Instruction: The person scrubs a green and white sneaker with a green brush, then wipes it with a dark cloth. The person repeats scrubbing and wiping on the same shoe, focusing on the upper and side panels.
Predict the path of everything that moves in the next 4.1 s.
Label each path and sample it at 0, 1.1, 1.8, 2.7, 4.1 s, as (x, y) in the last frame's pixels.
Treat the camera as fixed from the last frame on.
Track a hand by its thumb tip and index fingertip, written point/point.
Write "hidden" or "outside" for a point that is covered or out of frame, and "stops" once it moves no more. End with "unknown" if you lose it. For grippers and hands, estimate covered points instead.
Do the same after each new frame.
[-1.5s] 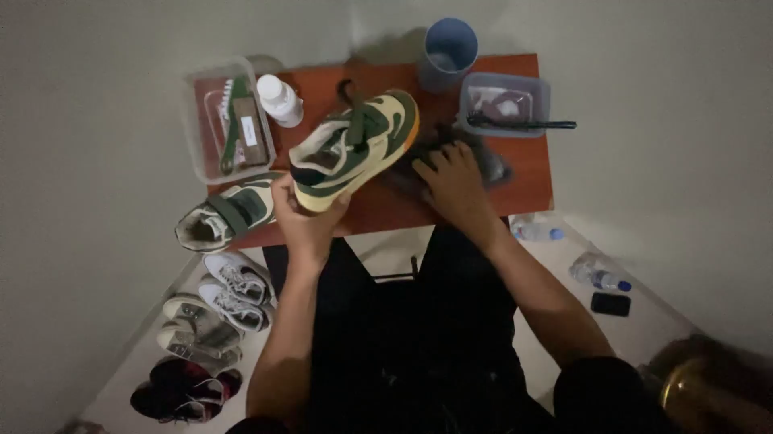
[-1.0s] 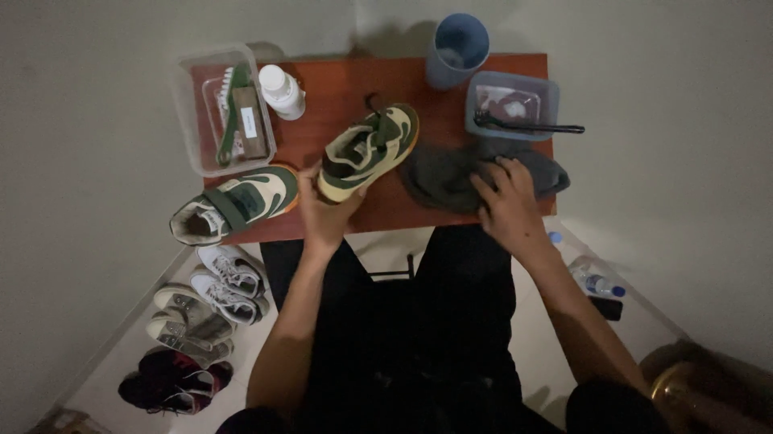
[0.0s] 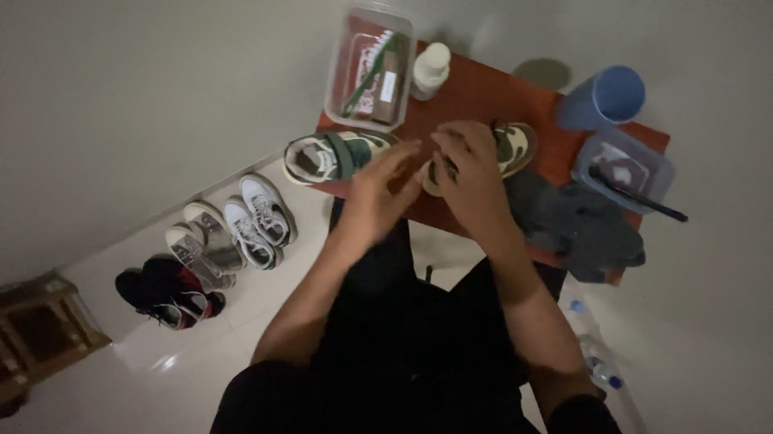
green brush with white bristles: (370, 72) (362, 73) (380, 60) (613, 146) (668, 163)
left hand: (427, 179)/(425, 147) (324, 77)/(332, 57) (394, 86)/(370, 53) (649, 177)/(609, 153) (648, 206)/(646, 193)
right hand: (437, 148)/(434, 130) (373, 80)/(358, 74) (403, 113)/(401, 115) (610, 195)/(609, 183) (675, 201)/(668, 202)

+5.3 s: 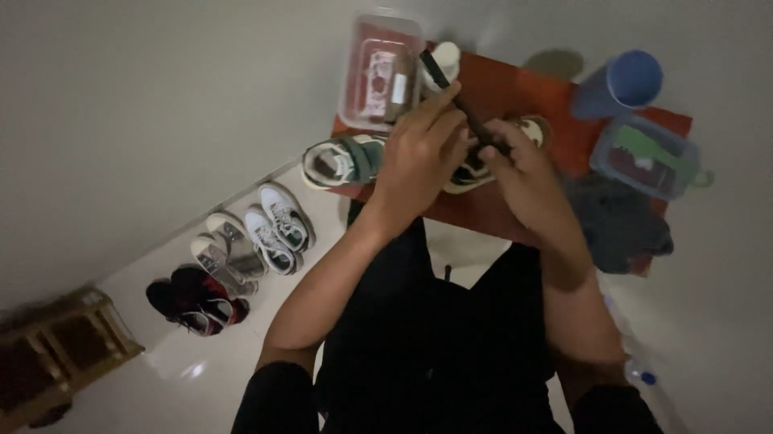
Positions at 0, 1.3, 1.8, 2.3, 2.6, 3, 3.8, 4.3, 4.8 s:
green and cream sneaker: (489, 154) (489, 154) (489, 154) (489, 154) (489, 154) (489, 154) (500, 153) (506, 166) (505, 166)
green brush with white bristles: (658, 154) (658, 154) (695, 153) (666, 150) (655, 151) (677, 161) (590, 177) (549, 164) (534, 146)
thin black brush: (457, 99) (376, 79) (376, 101) stops
left hand: (463, 128)/(463, 112) (422, 104)/(413, 88) (547, 159)/(550, 139) (617, 191)/(630, 174) (615, 188)/(626, 171) (612, 193)/(619, 170) (492, 163)/(473, 143) (505, 194)/(470, 155) (502, 198)/(476, 170)
right hand: (476, 140)/(474, 117) (413, 142)/(405, 113) (650, 151)/(653, 142) (646, 160)/(644, 155) (639, 163)/(636, 143) (675, 159)/(661, 153) (590, 171)/(577, 186) (550, 166)/(535, 176) (518, 148)/(526, 157)

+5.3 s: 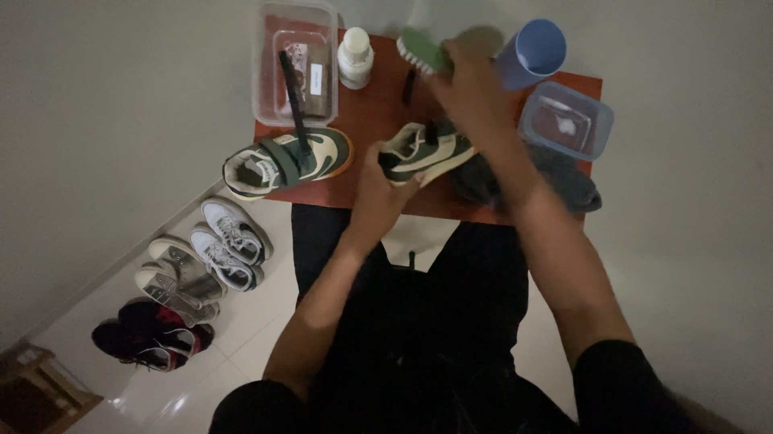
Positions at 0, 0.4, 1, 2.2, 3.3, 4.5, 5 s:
green brush with white bristles: (436, 58) (470, 148) (424, 158) (437, 157) (446, 146) (430, 161) (446, 138)
left hand: (424, 174)/(400, 144) (431, 177)/(386, 133) (433, 177)/(391, 144) (437, 177)/(407, 161) (432, 175)/(394, 144) (432, 177)/(394, 146) (433, 175)/(399, 150)
right hand: (431, 74)/(440, 44) (483, 136)/(485, 156) (439, 142)/(457, 174) (450, 143)/(465, 171) (455, 138)/(470, 164) (437, 155)/(460, 182) (461, 130)/(480, 167)

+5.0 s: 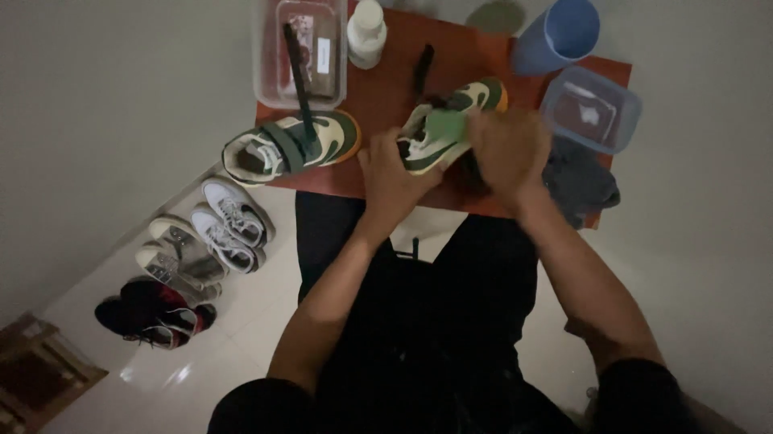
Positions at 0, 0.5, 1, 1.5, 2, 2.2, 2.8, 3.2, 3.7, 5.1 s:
green and cream sneaker: (452, 124) (449, 134) (455, 135) (461, 134) stops
green brush with white bristles: (460, 127) (445, 92) (507, 88) (482, 129) (467, 129) (484, 112) (475, 136) (474, 136) (486, 120) (479, 132)
left hand: (443, 164)/(407, 136) (450, 173)/(417, 143) (448, 175)/(418, 145) (451, 175)/(421, 146) (454, 177)/(424, 147) (454, 173)/(422, 145) (449, 180)/(424, 155) (452, 176)/(424, 145) (453, 173)/(434, 135) (452, 166)/(431, 117)
right hand: (474, 115)/(494, 157) (437, 113)/(459, 122) (479, 120)/(530, 74) (469, 131)/(502, 139) (488, 103)/(509, 140) (496, 85)/(526, 122) (474, 110)/(507, 135) (473, 111)/(505, 131) (492, 96)/(525, 131) (473, 126)/(506, 146)

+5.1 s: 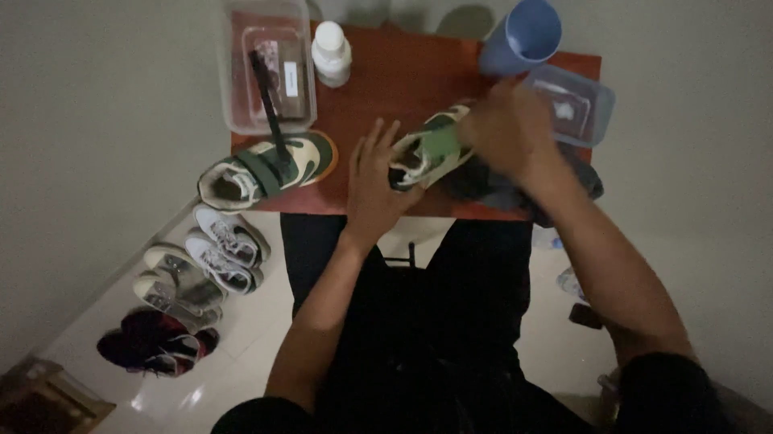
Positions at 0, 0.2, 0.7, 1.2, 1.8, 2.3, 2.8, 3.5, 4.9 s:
green and cream sneaker: (435, 146) (434, 143) (431, 141) (426, 137) (423, 134) stops
green brush with white bristles: (454, 139) (439, 160) (445, 144) (458, 135) (445, 135) (430, 160) (427, 162) (438, 150) (423, 161)
left hand: (428, 175)/(403, 130) (432, 176)/(406, 133) (421, 167)/(386, 115) (427, 173)/(378, 124) (424, 169)/(377, 135) stops
right hand: (447, 133)/(482, 150) (431, 136)/(469, 155) (468, 128)/(481, 148) (463, 121)/(492, 145) (457, 123)/(476, 145) (448, 144)/(456, 166) (444, 151)/(459, 171) (448, 136)/(469, 149) (435, 142)/(458, 163)

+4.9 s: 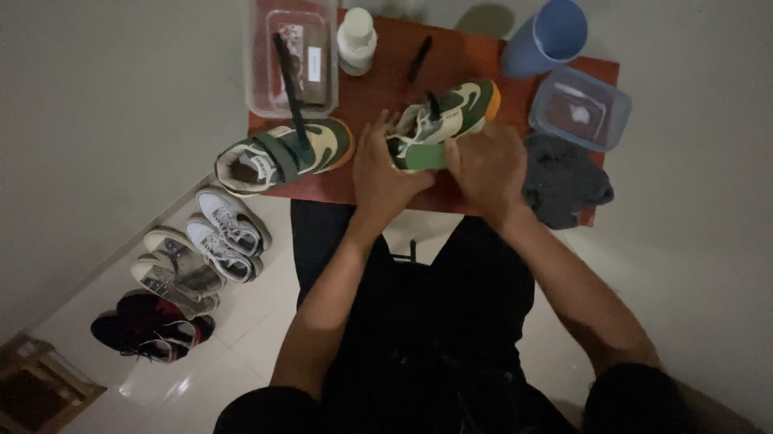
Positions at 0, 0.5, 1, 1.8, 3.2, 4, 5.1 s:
green brush with white bristles: (438, 156) (455, 148) (427, 162) (441, 148) (462, 130) (428, 152) (441, 158)
right hand: (452, 137)/(473, 159) (454, 134)/(482, 158) (429, 144)/(457, 159) (454, 123)/(471, 151) (474, 121)/(494, 142) (440, 132)/(467, 160) (451, 142)/(477, 161)

